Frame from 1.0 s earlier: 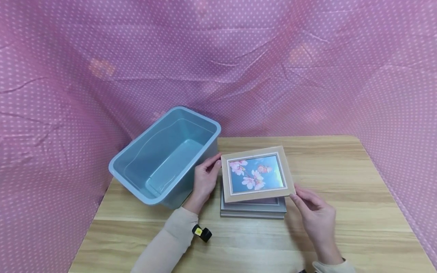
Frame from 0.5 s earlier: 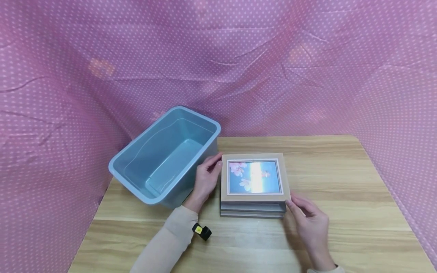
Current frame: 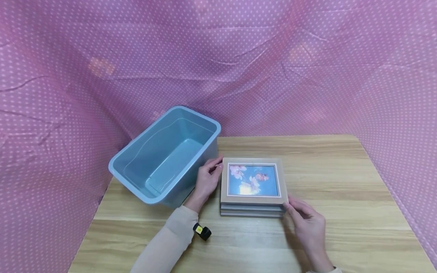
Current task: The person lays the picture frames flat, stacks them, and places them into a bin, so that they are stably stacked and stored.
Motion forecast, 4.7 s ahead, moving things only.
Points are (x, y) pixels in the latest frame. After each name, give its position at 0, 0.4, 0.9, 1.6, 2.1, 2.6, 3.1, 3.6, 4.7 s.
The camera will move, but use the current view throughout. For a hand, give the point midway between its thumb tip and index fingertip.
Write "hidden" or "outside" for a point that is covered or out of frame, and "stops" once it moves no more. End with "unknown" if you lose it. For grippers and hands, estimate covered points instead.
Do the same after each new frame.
left hand: (220, 160) (220, 162) (218, 163) (213, 170) (218, 173) (218, 172) (219, 172) (219, 167) (223, 162)
right hand: (282, 202) (282, 203) (283, 199) (286, 171) (281, 173) (280, 174) (281, 174) (284, 172) (282, 163)

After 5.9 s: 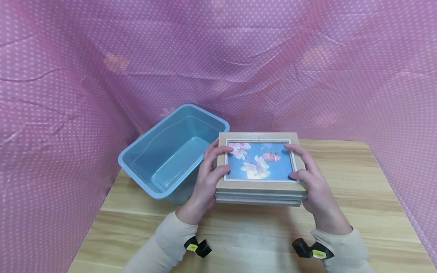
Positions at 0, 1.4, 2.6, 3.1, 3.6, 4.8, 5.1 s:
wooden picture frame with flower print: (260, 161) (242, 130) (204, 123) (198, 119) (186, 118) (167, 127) (168, 129)
stack of grey and white picture frames: (259, 196) (249, 170) (217, 160) (215, 158) (204, 155) (186, 155) (187, 155)
left hand: (228, 158) (202, 129) (166, 125) (155, 122) (142, 122) (138, 137) (140, 140)
right hand: (284, 159) (269, 121) (229, 109) (224, 102) (212, 97) (187, 111) (185, 113)

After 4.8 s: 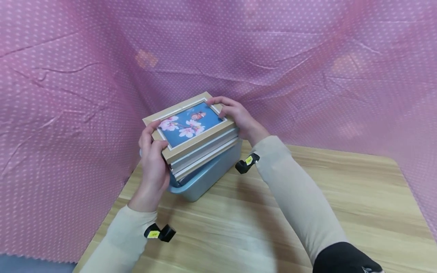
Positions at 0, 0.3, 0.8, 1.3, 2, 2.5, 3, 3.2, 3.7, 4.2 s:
wooden picture frame with flower print: (189, 124) (189, 127) (188, 129) (188, 131) (191, 138) (191, 139) (199, 157) stops
left hand: (161, 132) (162, 135) (165, 137) (167, 139) (175, 144) (174, 145) (175, 144) (175, 144) (174, 141) (179, 141)
right hand: (209, 111) (207, 112) (205, 114) (203, 120) (203, 125) (202, 126) (200, 131) (201, 132) (205, 122) (222, 123)

